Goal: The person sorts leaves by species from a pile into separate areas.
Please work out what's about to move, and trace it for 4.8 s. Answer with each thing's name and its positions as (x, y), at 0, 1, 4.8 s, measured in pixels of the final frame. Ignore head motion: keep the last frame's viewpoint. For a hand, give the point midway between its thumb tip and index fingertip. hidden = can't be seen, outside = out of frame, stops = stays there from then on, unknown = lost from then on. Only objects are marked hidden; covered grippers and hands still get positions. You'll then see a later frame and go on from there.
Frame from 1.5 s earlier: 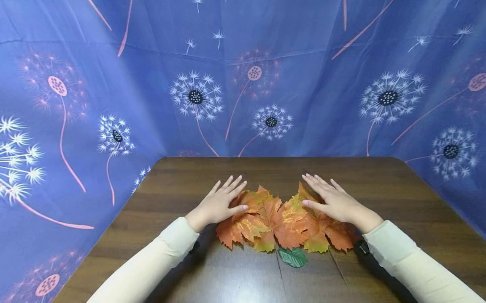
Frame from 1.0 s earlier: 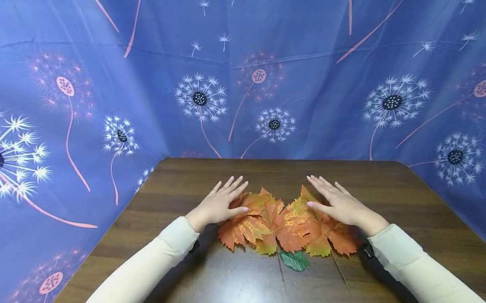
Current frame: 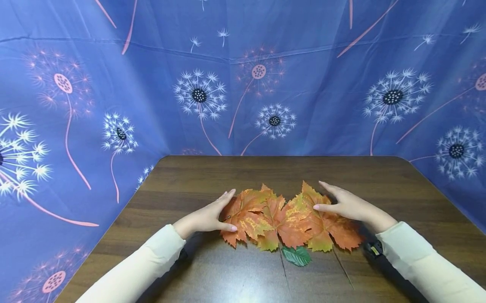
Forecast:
large orange maple leaf: (323, 222) (323, 225) (332, 195)
right hand: (323, 195) (331, 210) (348, 180)

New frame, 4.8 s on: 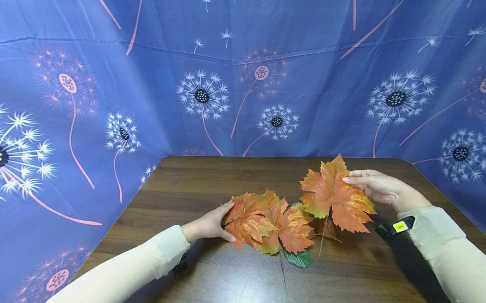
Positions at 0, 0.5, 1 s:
large orange maple leaf: (334, 197) (334, 190) (336, 187)
right hand: (351, 181) (350, 175) (357, 170)

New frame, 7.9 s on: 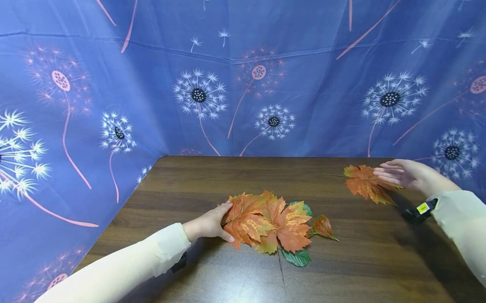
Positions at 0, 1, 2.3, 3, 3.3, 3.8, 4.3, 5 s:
right hand: (389, 163) (379, 161) (357, 171) (339, 177) (332, 179) (326, 183) (319, 187) (311, 197)

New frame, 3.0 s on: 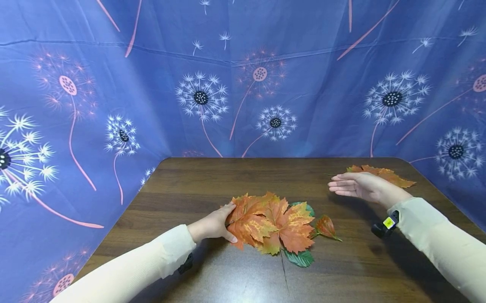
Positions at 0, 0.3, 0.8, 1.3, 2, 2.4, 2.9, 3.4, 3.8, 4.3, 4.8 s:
right hand: (342, 177) (334, 179) (328, 183) (321, 187) (313, 197) (311, 200) (308, 205) (300, 210) (295, 220) (294, 224) (293, 226)

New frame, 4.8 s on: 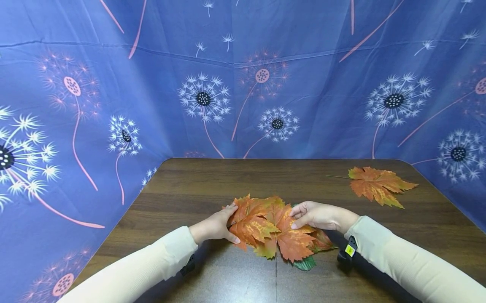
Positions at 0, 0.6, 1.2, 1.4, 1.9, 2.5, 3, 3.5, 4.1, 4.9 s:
large orange maple leaf: (285, 231) (285, 227) (285, 218) (285, 215) (285, 210) (280, 200) (282, 196) (285, 190) (289, 187) (304, 182)
right hand: (296, 227) (296, 222) (298, 215) (298, 212) (300, 207) (299, 199) (301, 195) (304, 191) (306, 188) (322, 187)

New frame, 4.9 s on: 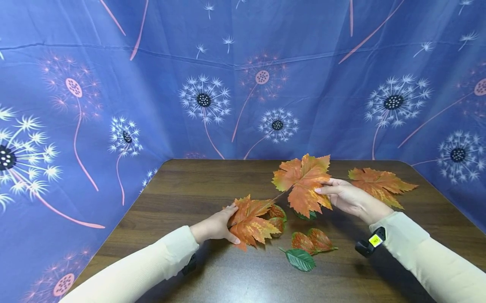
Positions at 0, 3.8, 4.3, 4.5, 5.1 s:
large orange maple leaf: (304, 183) hidden (350, 184) stops

